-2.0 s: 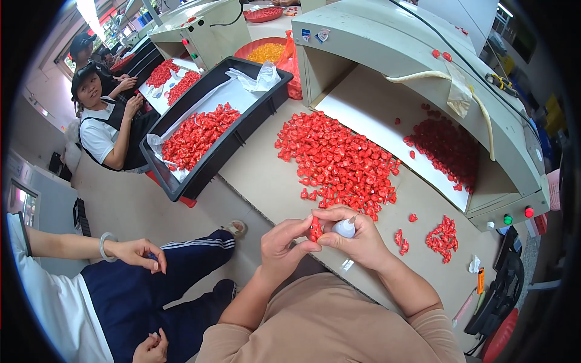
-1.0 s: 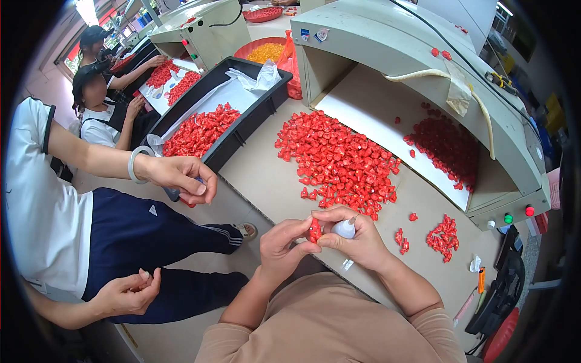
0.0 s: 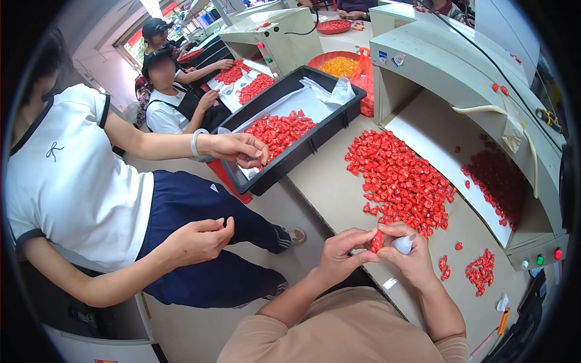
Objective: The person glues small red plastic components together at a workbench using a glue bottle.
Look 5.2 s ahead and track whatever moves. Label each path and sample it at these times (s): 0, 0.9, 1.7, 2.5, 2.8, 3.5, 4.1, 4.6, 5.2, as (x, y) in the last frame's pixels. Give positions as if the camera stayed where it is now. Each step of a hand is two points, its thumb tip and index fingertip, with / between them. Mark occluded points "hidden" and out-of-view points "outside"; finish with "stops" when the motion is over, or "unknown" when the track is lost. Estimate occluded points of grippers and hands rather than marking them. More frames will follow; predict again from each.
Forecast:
small white glue bottle: (403, 244) (412, 270) (415, 267) (411, 268) (410, 268) (411, 269) (407, 270) stops
assembled red plastic piece: (377, 241) (334, 192) (334, 188) (334, 188) (334, 188) (334, 188) (334, 188) hidden hidden
left hand: (376, 259)/(376, 231) (333, 199)/(329, 190) (367, 218)/(367, 218) (380, 215)/(377, 220) (380, 216)/(377, 220) (380, 216)/(380, 214) (379, 214)/(378, 211) (417, 361)/(462, 344) (382, 253)/(385, 247)
right hand: (379, 253)/(380, 227) (395, 272)/(394, 254) (399, 269)/(395, 256) (395, 269)/(393, 258) (395, 269)/(393, 258) (393, 270)/(393, 259) (392, 270)/(391, 261) (396, 271)/(395, 258) (389, 269)/(387, 258)

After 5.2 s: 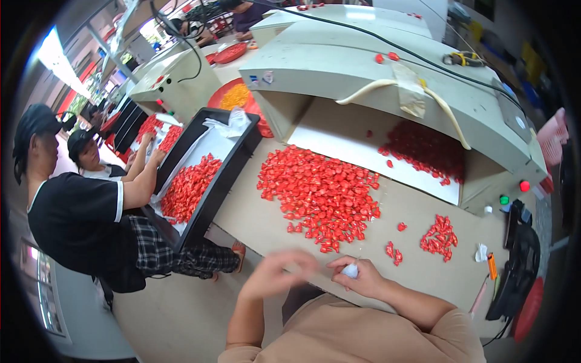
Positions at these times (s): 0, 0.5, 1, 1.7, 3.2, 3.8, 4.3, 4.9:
small white glue bottle: (350, 270) (345, 272) (353, 274) (400, 248) hidden hidden (369, 264) (415, 255)
red plastic cone piece: hidden hidden (326, 244) hidden hidden hidden hidden (361, 249)
left hand: (308, 273)/(310, 267) (321, 197)/(317, 190) (325, 245)/(325, 235) (369, 240)/(372, 230) (337, 237)/(341, 228) (327, 225)/(329, 220) (347, 236)/(351, 227) (353, 245)/(361, 241)
right hand: (334, 278)/(329, 268) (332, 280)/(327, 269) (338, 279)/(335, 269) (384, 244)/(380, 238) (354, 265)/(352, 251) (352, 263)/(351, 254) (365, 272)/(366, 256) (411, 263)/(416, 248)

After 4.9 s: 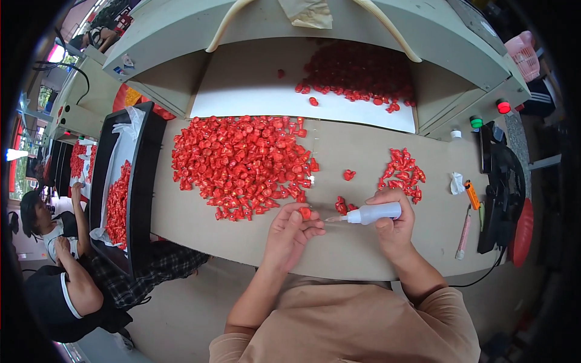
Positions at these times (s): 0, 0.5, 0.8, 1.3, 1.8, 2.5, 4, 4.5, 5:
small white glue bottle: (374, 213) (363, 217) (359, 218) (353, 221) (350, 222) (351, 220) (352, 222) (351, 223) (351, 216)
right hand: (371, 227)/(374, 201) (353, 232)/(364, 205) (347, 232)/(360, 207) (339, 235)/(356, 212) (334, 238)/(353, 213) (335, 237)/(352, 212) (336, 235)/(355, 214) (334, 236)/(353, 216) (337, 229)/(352, 208)

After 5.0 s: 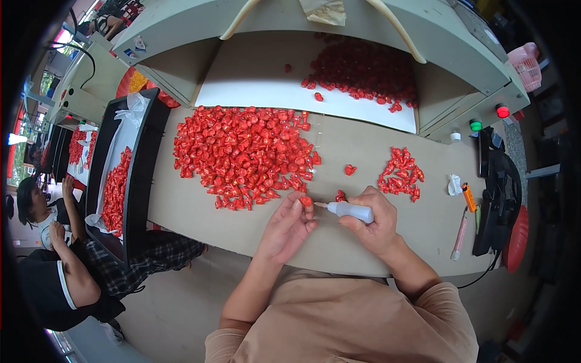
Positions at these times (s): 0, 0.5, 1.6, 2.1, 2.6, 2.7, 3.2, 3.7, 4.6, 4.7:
small white glue bottle: (350, 211) (363, 146) (358, 207) (347, 215) (351, 210) (350, 211) stops
red plastic cone piece: (306, 201) (292, 209) (310, 209) (311, 210) (314, 212) (315, 212) (314, 216) (319, 217) stops
small red plastic figure piece: hidden hidden (324, 202) (315, 210) (319, 211) (318, 211) (318, 215) stops
left hand: (295, 202)/(302, 195) (282, 212)/(292, 210) (298, 214)/(306, 207) (302, 214)/(308, 208) (306, 218)/(310, 210) (307, 218)/(311, 210) (309, 222)/(311, 213) (313, 223)/(314, 216) stops
right hand: (336, 223)/(352, 203) (348, 151)/(358, 141) (332, 207)/(328, 198) (323, 215)/(320, 206) (326, 216)/(324, 207) (326, 216)/(323, 207) (328, 219)/(322, 210) (331, 222)/(329, 214) stops

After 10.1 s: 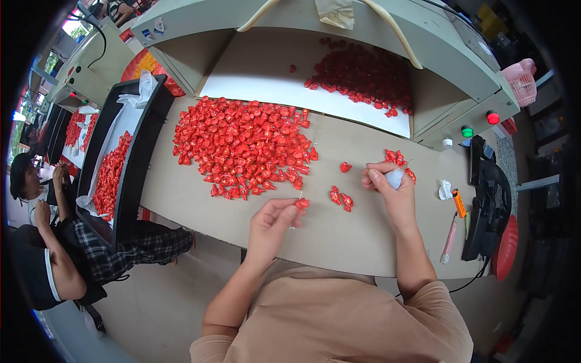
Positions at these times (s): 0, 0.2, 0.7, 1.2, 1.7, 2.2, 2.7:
small white glue bottle: (394, 178) (396, 179) (401, 177) (393, 178) (394, 182) (398, 182) (378, 193)
red plastic cone piece: (300, 204) (327, 212) (333, 213) stops
small red plastic figure piece: (307, 203) (332, 213) (340, 215) stops
red plastic cone piece: (345, 167) (345, 167) (345, 167) (321, 187) (315, 197) (309, 207) (309, 208)
left hand: (291, 206)/(298, 202) (323, 218)/(321, 211) (338, 177)/(340, 168) (323, 194)/(321, 188) (332, 207)/(341, 191) (316, 220)/(320, 193) (309, 220)/(307, 201)
right hand: (373, 172)/(370, 167) (376, 171)/(374, 167) (381, 168)/(378, 164) (372, 171)/(371, 165) (373, 173)/(371, 168) (377, 172)/(375, 165) (359, 188)/(359, 182)

